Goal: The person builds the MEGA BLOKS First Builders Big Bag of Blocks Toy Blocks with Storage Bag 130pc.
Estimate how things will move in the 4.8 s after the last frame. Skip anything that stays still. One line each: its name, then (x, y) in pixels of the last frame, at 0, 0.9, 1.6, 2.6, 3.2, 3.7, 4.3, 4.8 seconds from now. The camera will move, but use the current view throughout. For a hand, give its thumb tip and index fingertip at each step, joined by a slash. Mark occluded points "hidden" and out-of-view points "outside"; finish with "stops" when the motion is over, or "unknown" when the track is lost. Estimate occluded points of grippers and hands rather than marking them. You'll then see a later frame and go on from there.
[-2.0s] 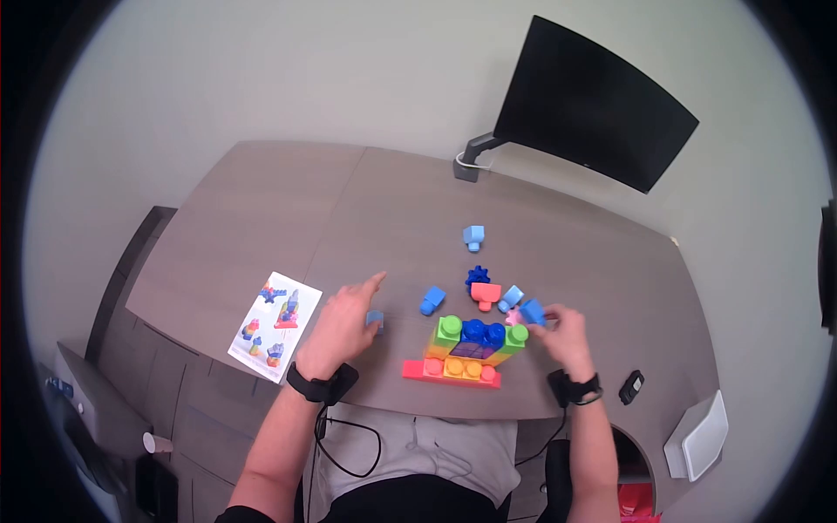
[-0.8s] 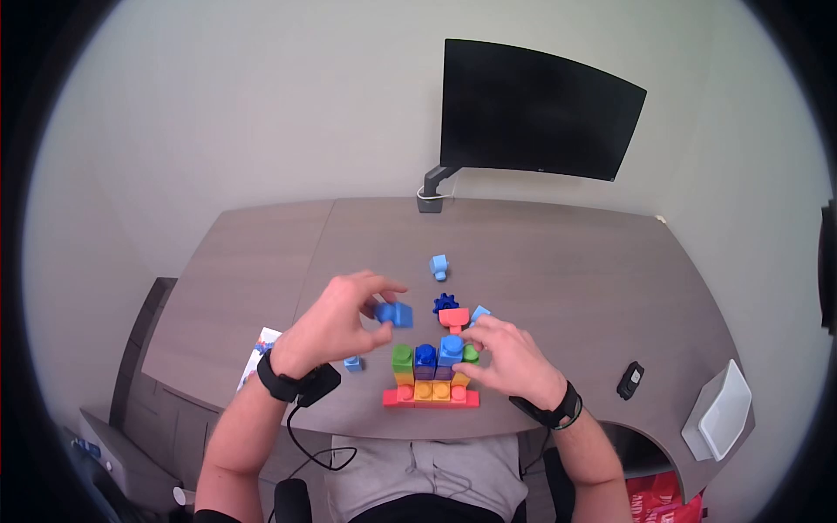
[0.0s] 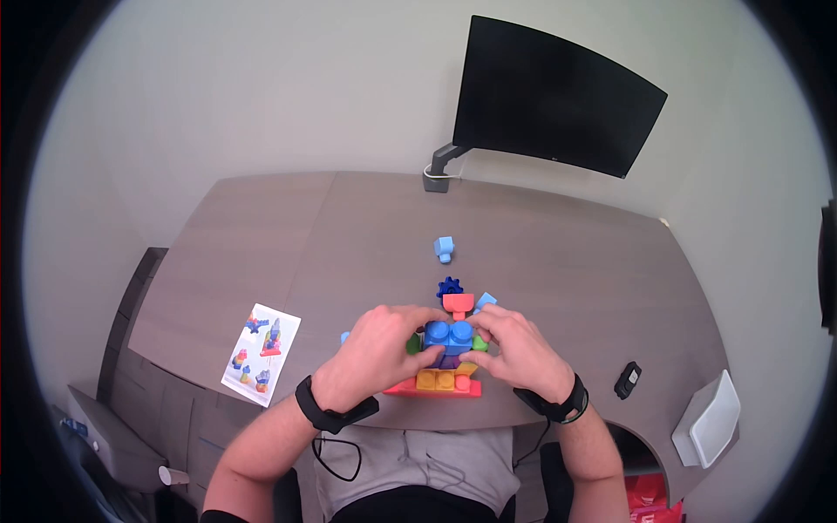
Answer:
light blue curved block: (487, 301) (484, 285) (450, 326) (452, 334) stops
light blue single-stud block: (345, 337) (345, 337) (353, 349) (459, 308) stops
red block with side peg: (458, 305) (458, 305) (458, 305) (458, 305) (458, 305) (451, 308) (459, 278) (462, 275)
pink gear piece: (494, 325) (494, 325) (494, 325) (494, 325) (494, 326) (492, 328) (487, 297) (483, 292)
left hand: (439, 350)/(441, 319) (359, 360)/(354, 324) (350, 360)/(354, 332) (423, 278)/(426, 240) (445, 306)/(456, 281) (444, 324)/(456, 297) (460, 283)/(463, 269) (465, 290)/(458, 268)
right hand: (466, 361)/(468, 329) (486, 294)/(483, 279) (451, 341)/(456, 303) (510, 323)/(495, 289) (497, 330)/(491, 313) (495, 333)/(492, 319) (490, 298)/(488, 288) (485, 298)/(487, 287)

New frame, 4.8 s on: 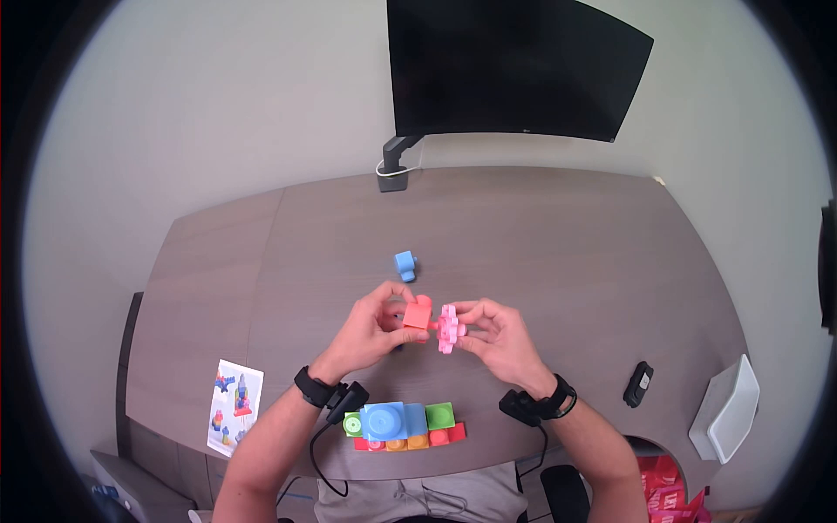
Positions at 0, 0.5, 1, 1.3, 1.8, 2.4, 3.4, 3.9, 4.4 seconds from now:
red block with side peg: (417, 315) (412, 318) (381, 313) (281, 381) (377, 509) (385, 494) (392, 485) (401, 485) (434, 475)
pink gear piece: (450, 328) (440, 331) (440, 323) (502, 382) (425, 502) (421, 491) (425, 485) (427, 496) (459, 487)
left hand: (424, 334)/(413, 305) (418, 338)/(405, 307) (375, 329)/(380, 291) (286, 391)/(263, 354) (374, 515)/(363, 493) (387, 500)/(374, 477) (390, 493)/(377, 467) (400, 495)/(390, 467) (386, 495)/(387, 477)
right hand: (452, 339)/(453, 325) (443, 341)/(447, 329) (449, 335)/(451, 313) (507, 391)/(513, 363) (439, 507)/(436, 490) (425, 500)/(426, 484) (426, 495)/(428, 476) (445, 488)/(436, 475) (430, 508)/(448, 456)

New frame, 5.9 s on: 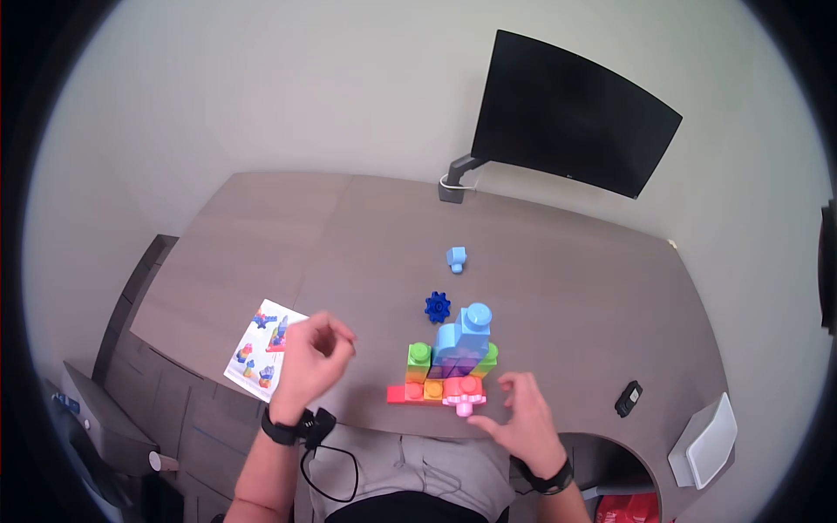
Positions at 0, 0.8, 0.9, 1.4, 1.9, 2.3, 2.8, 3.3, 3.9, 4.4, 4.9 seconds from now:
light blue block with side peg: (456, 258) (459, 258) (458, 258) (424, 256) (361, 320) (355, 372) (393, 456) (398, 425) (397, 428) (392, 430) (417, 409)
dark blue gear piece: (437, 307) (437, 307) (437, 307) (437, 307) (445, 316) (543, 310) (441, 438) (424, 408) (420, 421) (411, 430) (424, 424)
left hand: (349, 342)/(354, 339) (455, 272)/(462, 246) (457, 274)/(460, 250) (436, 260)/(429, 249) (373, 322)/(367, 295) (376, 384)/(370, 368) (416, 465)/(409, 409) (418, 434)/(410, 379) (417, 438)/(412, 382) (416, 434)/(414, 389) (411, 417)/(404, 384)
right hand: (472, 417)/(501, 383) (520, 383)/(537, 367) (517, 387)/(532, 373) (484, 333)/(489, 320) (447, 322)/(449, 303) (539, 314)/(558, 305) (451, 450)/(464, 439) (428, 428)/(436, 416) (424, 443)/(420, 403) (419, 453)/(411, 412) (421, 435)/(435, 424)

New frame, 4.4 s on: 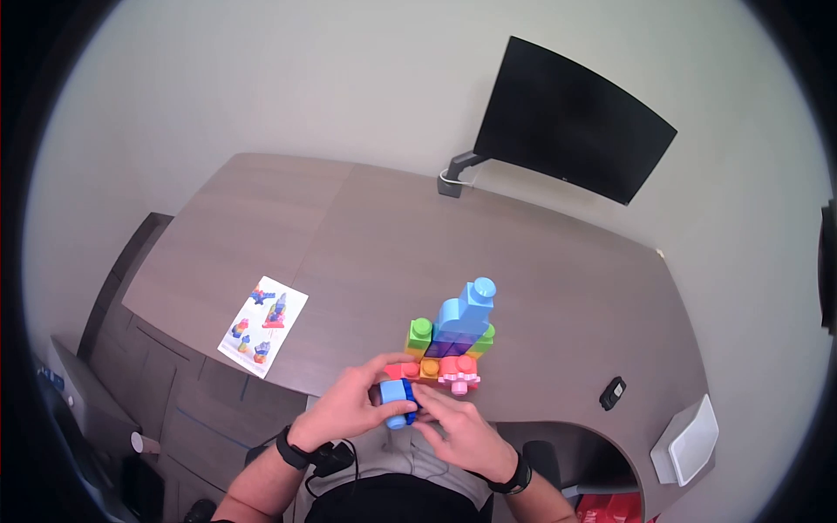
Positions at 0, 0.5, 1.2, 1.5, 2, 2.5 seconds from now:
light blue block with side peg: (394, 399) (414, 382) (422, 370) (426, 367) stops
dark blue gear piece: (411, 401) (418, 399) (422, 383) stops
left hand: (416, 405)/(415, 362) (410, 389)/(404, 358) stops
right hand: (416, 426)/(410, 384) (417, 410)/(431, 401) (416, 396)/(428, 405) (418, 392)/(431, 398) (421, 388)/(431, 395) (412, 404)/(432, 398)

